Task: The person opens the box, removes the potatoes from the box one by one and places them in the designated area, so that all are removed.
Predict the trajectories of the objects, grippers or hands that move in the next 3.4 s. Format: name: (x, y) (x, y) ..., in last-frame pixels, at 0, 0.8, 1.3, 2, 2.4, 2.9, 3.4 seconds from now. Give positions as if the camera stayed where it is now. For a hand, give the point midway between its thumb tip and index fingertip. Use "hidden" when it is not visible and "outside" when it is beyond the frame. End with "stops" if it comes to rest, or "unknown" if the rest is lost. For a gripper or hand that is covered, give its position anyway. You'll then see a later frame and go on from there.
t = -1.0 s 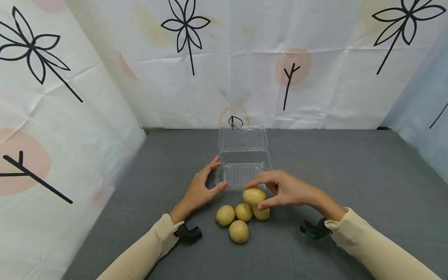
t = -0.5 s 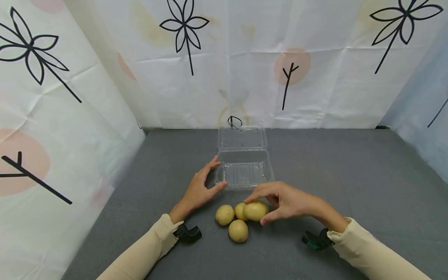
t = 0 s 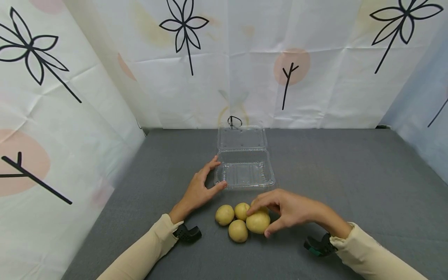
large yellow potato: (258, 222) (259, 229) stops
right hand: (255, 227) (258, 237) (257, 239) (256, 227) (269, 183) (280, 161) unknown

